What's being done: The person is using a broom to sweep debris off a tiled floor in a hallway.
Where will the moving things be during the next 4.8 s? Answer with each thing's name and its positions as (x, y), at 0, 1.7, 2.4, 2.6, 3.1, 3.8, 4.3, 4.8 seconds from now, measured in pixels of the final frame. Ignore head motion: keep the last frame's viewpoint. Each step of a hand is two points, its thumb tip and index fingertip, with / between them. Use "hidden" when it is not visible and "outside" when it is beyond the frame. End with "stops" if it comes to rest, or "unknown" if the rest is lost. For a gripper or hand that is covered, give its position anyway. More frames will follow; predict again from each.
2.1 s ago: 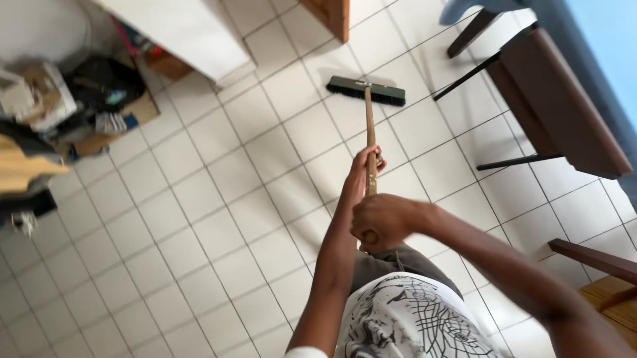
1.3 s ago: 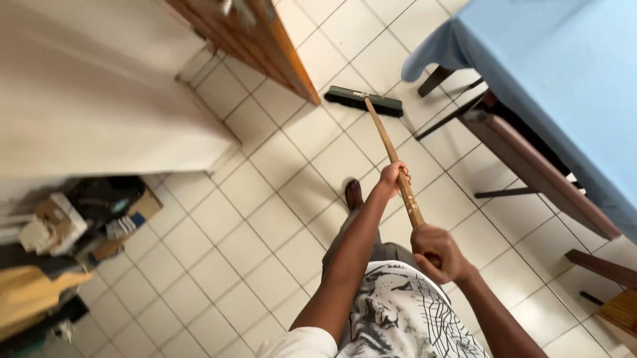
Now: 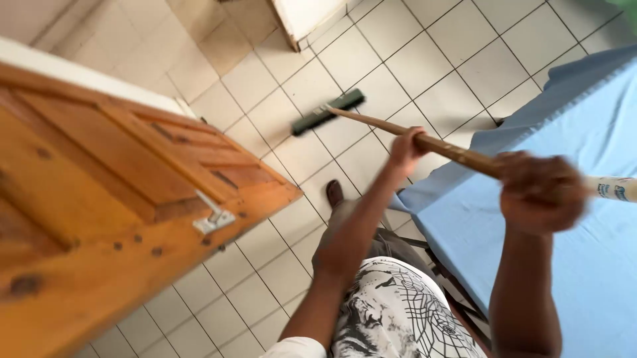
push broom with wooden handle and green head: (388, 127) (419, 30) (354, 104) (344, 126) (309, 122) (238, 74) (196, 33) (193, 25)
left hand: (418, 126)/(421, 132) (458, 7)/(459, 18) (397, 114)/(398, 124) (392, 137)/(393, 147) (353, 139)/(355, 150) (286, 97)/(287, 109) (247, 59)/(250, 65) (251, 63)/(253, 67)

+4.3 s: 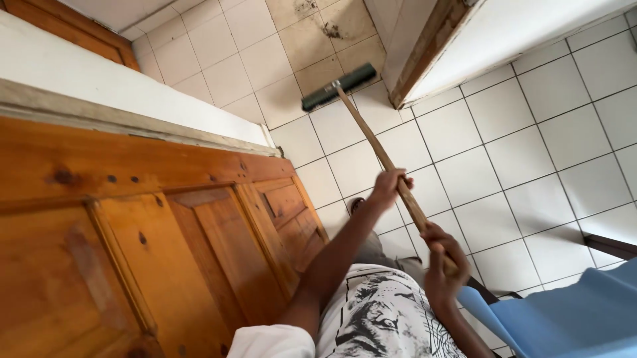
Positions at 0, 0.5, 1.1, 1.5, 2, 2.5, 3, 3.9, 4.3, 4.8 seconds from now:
push broom with wooden handle and green head: (379, 152) (370, 136) (356, 47) (364, 43) outside outside outside outside outside outside
small pile of dirt and debris: (326, 27) (326, 27) (326, 27) (326, 27) outside outside outside stops
left hand: (403, 169)/(403, 175) (399, 167)/(399, 171) (376, 87)/(377, 93) (392, 91)/(393, 94) (380, 44)/(381, 51) (368, 17)/(370, 23) (368, 47)/(369, 53) outside outside/(309, 1) outside
right hand: (432, 240)/(425, 243) (416, 220)/(410, 228) (383, 98)/(377, 114) (408, 59)/(402, 86) (387, 5)/(382, 29) outside (354, 21)/(358, 37) outside outside outside

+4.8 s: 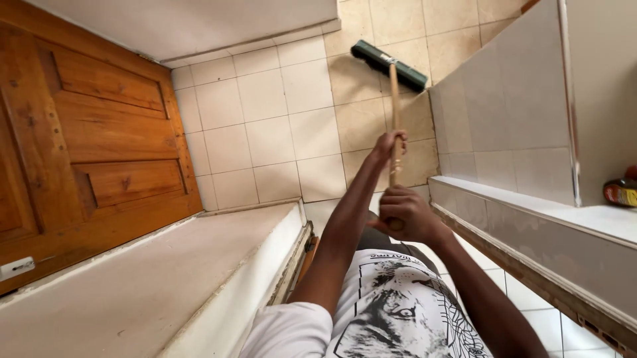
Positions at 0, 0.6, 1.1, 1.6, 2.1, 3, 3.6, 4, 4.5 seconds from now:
push broom with wooden handle and green head: (396, 121) (372, 144) (328, 125) (392, 22) (370, 17) (291, 6) outside (169, 11) (195, 17)
left hand: (403, 132)/(404, 136) (374, 131)/(379, 141) (343, 124)/(346, 131) (412, 41)/(409, 49) (384, 39)/(383, 51) (332, 46)/(334, 52) (313, 24)/(313, 30) (203, 37)/(211, 42) (228, 53)/(234, 61)
right hand: (369, 226)/(390, 226) (435, 147)/(425, 147) (372, 86)/(382, 74) outside outside outside outside outside outside

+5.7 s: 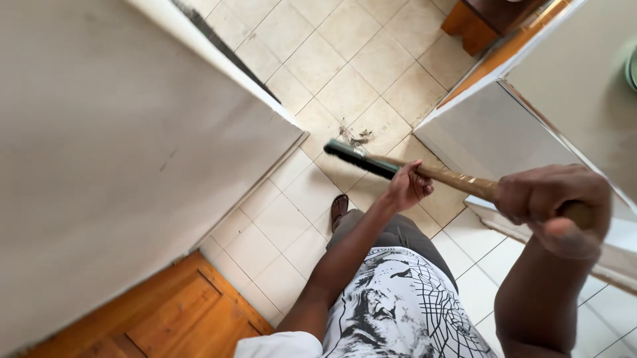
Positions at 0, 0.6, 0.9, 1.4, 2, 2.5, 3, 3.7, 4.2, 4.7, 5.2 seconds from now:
push broom with wooden handle and green head: (408, 167) (403, 171) (387, 147) (406, 185) (378, 148) (402, 178) (413, 126) (454, 126) (512, 70) (499, 11) outside
small pile of dirt and debris: (354, 135) (370, 123) (372, 104) (375, 72) (371, 64) (380, 70) (411, 27) (353, 65) stops
left hand: (418, 159)/(422, 172) (409, 175)/(412, 179) (395, 160)/(395, 166) (413, 191)/(415, 199) (390, 172)/(390, 179) (409, 193)/(410, 200) (417, 153)/(416, 162) (452, 149)/(452, 158) (501, 92)/(499, 102) (484, 38)/(484, 44) (501, 15)/(504, 25)
right hand: (550, 234)/(537, 227) (467, 245)/(455, 259) (406, 242)/(414, 253) (477, 297)/(467, 312) (406, 242)/(409, 254) (436, 277)/(429, 289) (453, 224)/(453, 235) (520, 209)/(509, 222) outside outside outside

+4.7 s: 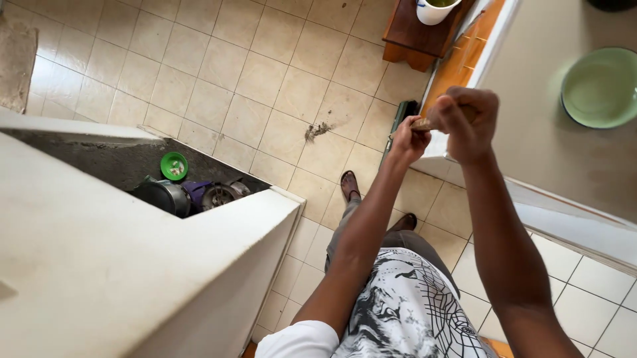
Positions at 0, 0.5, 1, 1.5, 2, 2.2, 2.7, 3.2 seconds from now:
push broom with wooden handle and green head: (416, 125) (397, 97) (307, 101) (330, 117) (301, 122) (275, 121) (351, 108) (319, 73)
small pile of dirt and debris: (318, 130) (318, 130) (318, 130) (318, 130) (318, 130) (245, 100) stops
left hand: (419, 114)/(422, 119) (425, 90)/(432, 96) (339, 104)/(344, 109) (360, 115)/(367, 121) (332, 121)/(341, 127) (310, 122)/(318, 128) (388, 108)/(395, 119) (349, 80)/(356, 88)
right hand: (448, 94)/(453, 121) (547, 56)/(527, 86) (381, 102)/(390, 122) (421, 89)/(420, 105) (384, 117)/(384, 126) (337, 128)/(346, 142) (476, 102)/(469, 129) (408, 63)/(411, 73)

